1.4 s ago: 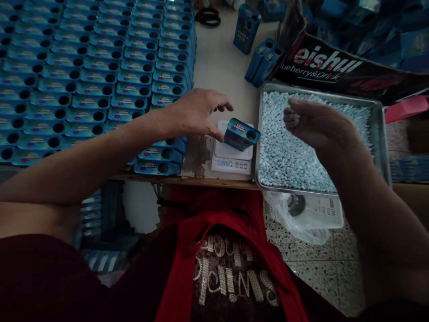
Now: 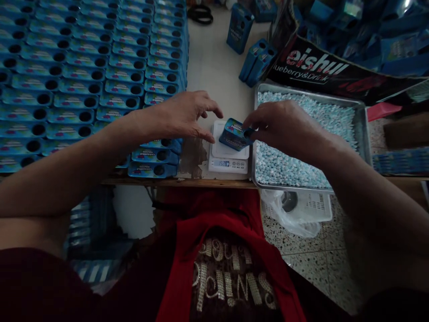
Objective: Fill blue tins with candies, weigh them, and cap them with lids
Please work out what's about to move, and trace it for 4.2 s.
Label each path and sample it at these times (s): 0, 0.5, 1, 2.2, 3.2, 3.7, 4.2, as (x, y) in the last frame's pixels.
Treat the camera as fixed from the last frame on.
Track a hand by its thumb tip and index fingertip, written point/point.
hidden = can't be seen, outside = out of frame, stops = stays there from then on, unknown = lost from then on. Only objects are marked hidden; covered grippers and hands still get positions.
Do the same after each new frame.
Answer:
left hand: (222, 135)/(220, 120) (221, 132)/(222, 113) (245, 139)/(235, 110) (225, 135)/(223, 112) (233, 139)/(230, 112) (234, 138)/(227, 113) (233, 138)/(227, 110)
right hand: (240, 136)/(242, 132) (273, 153)/(274, 144) (270, 150)/(266, 147) (260, 123)/(262, 116) (258, 116)/(260, 109) (256, 125)/(258, 121) (259, 152)/(262, 153)

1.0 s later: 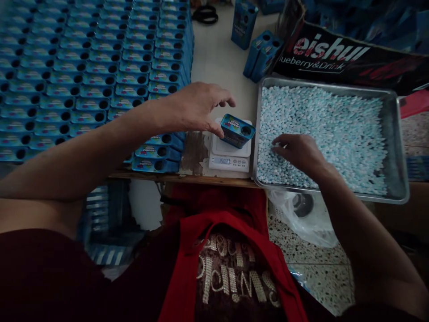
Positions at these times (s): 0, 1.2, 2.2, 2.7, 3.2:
left hand: (240, 135)/(234, 106) (221, 130)/(222, 108) (228, 135)/(229, 108) (228, 134)/(227, 109) (227, 133)/(225, 106)
right hand: (274, 148)/(271, 145) (257, 117)/(261, 110) (252, 109)/(255, 102) (253, 120)/(256, 116) (261, 149)/(264, 150)

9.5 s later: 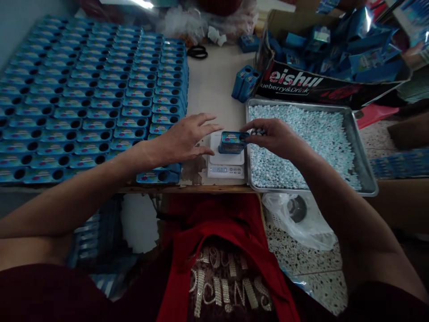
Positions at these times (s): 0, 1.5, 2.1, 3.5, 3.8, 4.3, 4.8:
blue candy tin: (241, 82) (241, 82) (241, 82) (241, 82) (241, 82) (231, 100) (232, 141)
left hand: (217, 153)/(223, 128) (215, 143)/(215, 122) (223, 144)/(223, 122) (172, 10)/(170, 26) (233, 85)/(246, 47) (224, 104)/(238, 92) (221, 153)/(246, 129)
right hand: (237, 142)/(241, 136) (256, 123)/(265, 125) (248, 120)/(261, 127) (283, 125)/(282, 130) (281, 114)/(277, 123) (284, 115)/(285, 117) (285, 123)/(290, 125)

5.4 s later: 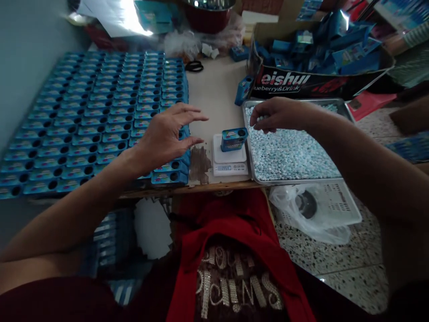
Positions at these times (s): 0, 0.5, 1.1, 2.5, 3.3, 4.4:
blue candy tin: (233, 140) (233, 140) (233, 140) (233, 140) (233, 138) (193, 25)
left hand: (204, 137)/(211, 121) (200, 142)/(207, 125) (203, 142)/(209, 125) (227, 134)/(225, 123) (229, 141)/(230, 122) (203, 28)/(194, 20)
right hand: (247, 133)/(251, 126) (236, 134)/(241, 130) (238, 129)/(237, 129) (240, 135)/(241, 130) (247, 129)/(251, 126) (251, 88)/(250, 88)

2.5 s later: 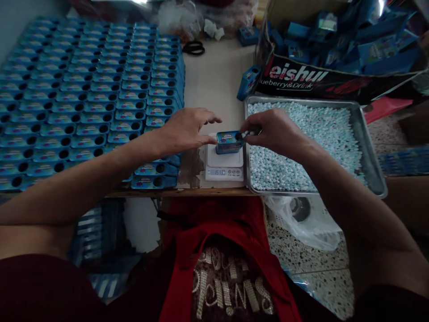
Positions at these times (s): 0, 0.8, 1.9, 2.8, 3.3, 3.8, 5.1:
blue candy tin: (229, 142) (230, 141) outside hidden hidden hidden hidden
blue candy tin: (249, 83) (249, 83) (249, 84) (241, 116) (231, 145) stops
left hand: (222, 138)/(222, 123) (225, 145)/(228, 122) outside (167, 20)/(158, 6) (172, 106)/(173, 87) (205, 132)/(210, 113) (210, 145)/(211, 130)
right hand: (238, 139)/(239, 133) (246, 133)/(251, 131) (257, 82)/(256, 81) (245, 117)/(248, 126) (271, 154)/(274, 148) (273, 147)/(274, 146) (247, 134)/(236, 136)

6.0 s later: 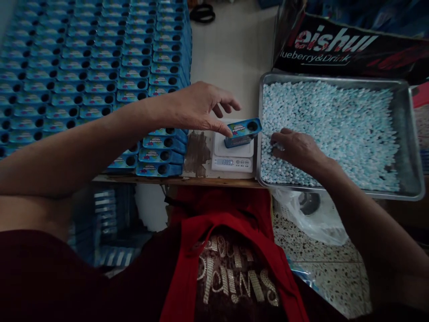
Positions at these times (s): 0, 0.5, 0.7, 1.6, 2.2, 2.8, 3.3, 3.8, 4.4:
left hand: (237, 135)/(241, 111) (237, 133)/(238, 108) (230, 129)/(232, 105) (234, 139)/(234, 104) (231, 143)/(234, 110) (237, 137)/(237, 108) (233, 134)/(231, 107) (226, 135)/(224, 109) (230, 138)/(231, 111)
right hand: (276, 149)/(271, 145) (273, 125)/(279, 122) (260, 129)/(260, 126) (281, 144)/(286, 140) (251, 118)/(254, 114) (282, 137)/(284, 136) (258, 127)/(248, 128) (280, 132)/(283, 126) (281, 144)/(289, 144)

